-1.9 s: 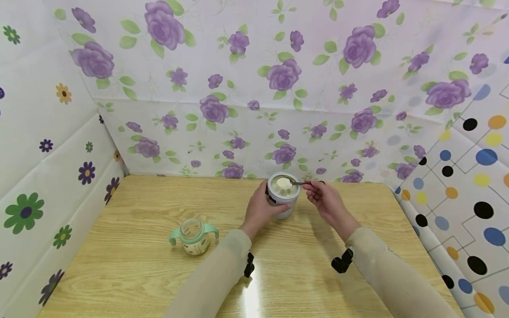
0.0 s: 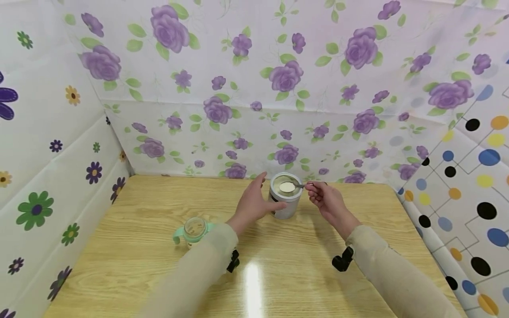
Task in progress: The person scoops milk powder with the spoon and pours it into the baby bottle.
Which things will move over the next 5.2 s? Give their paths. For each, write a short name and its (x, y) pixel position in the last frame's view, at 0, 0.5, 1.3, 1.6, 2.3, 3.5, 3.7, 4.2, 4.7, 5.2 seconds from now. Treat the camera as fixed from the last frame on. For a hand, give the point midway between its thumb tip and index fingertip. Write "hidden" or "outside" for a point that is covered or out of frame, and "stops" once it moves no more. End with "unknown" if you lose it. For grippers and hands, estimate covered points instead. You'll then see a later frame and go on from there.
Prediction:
dark brown spoon: (301, 185) (302, 186) (301, 186) (301, 186) (301, 187) (260, 178) (242, 184) (217, 197) (212, 208) (210, 209)
left hand: (273, 186) (252, 191) (202, 214) (199, 222) (199, 227) stops
right hand: (307, 181) (307, 181) (305, 182) (305, 182) (306, 182) (269, 172) (252, 176) (226, 188) (219, 198) (215, 200)

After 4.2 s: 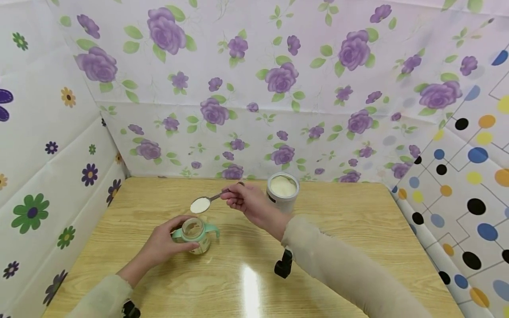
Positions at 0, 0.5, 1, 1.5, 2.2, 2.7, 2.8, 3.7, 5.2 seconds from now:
dark brown spoon: (215, 197) (210, 208) (208, 210) (203, 217) (203, 224) (202, 223) (202, 221) (267, 177) (295, 185)
left hand: (197, 229) (196, 228) (196, 228) (197, 228) (197, 229) (197, 228) (197, 229) (197, 228) (212, 204)
right hand: (223, 189) (217, 199) (213, 200) (204, 210) (203, 223) (204, 220) (205, 216) (273, 172) (297, 179)

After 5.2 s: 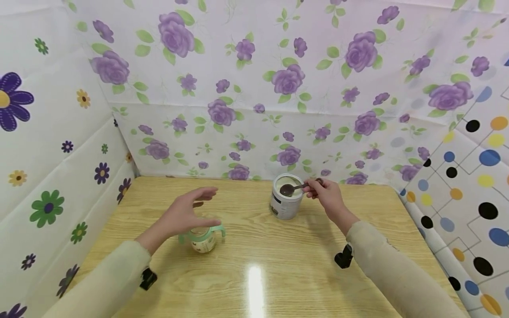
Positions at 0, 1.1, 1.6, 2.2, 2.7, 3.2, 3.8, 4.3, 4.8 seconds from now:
left hand: (219, 204) (278, 188) (284, 191) stops

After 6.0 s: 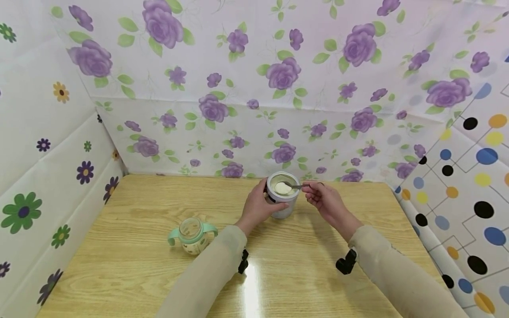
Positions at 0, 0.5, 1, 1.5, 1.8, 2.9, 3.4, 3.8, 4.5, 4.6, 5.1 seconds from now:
dark brown spoon: (297, 186) (299, 186) (299, 186) (299, 185) (299, 184) (299, 183) (298, 183) (298, 183) (283, 175) (275, 176) (229, 187)
left hand: (278, 190) (278, 190) (277, 190) (273, 187) (269, 183) (199, 214) (194, 222) (195, 228) stops
right hand: (303, 182) (304, 181) (304, 182) (305, 181) (304, 180) (304, 179) (303, 179) (304, 179) (290, 170) (283, 170) (239, 180)

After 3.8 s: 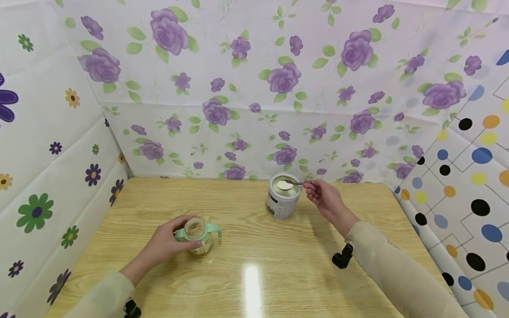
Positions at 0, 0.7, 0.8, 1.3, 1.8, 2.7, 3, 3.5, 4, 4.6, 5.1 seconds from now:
dark brown spoon: (299, 184) (284, 176) (277, 176) (233, 187) (214, 201) (210, 210) (208, 209) (207, 211) (206, 214) (205, 222) (204, 223)
right hand: (305, 180) (292, 171) (284, 171) (242, 180) (221, 193) (216, 201) (215, 200) (213, 200) (207, 205) (205, 216) (207, 219)

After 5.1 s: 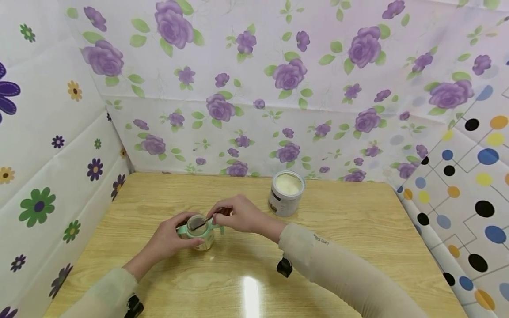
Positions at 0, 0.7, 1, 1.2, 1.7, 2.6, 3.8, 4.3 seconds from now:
dark brown spoon: (207, 220) (217, 201) (235, 190) (258, 181) (298, 175) (305, 185) (305, 181) (303, 179)
left hand: (203, 225) (201, 226) (201, 225) (201, 225) (202, 222) (258, 190) (281, 187) (283, 187)
right hand: (210, 216) (223, 193) (244, 183) (265, 176) (303, 170) (307, 179) (303, 176) (301, 175)

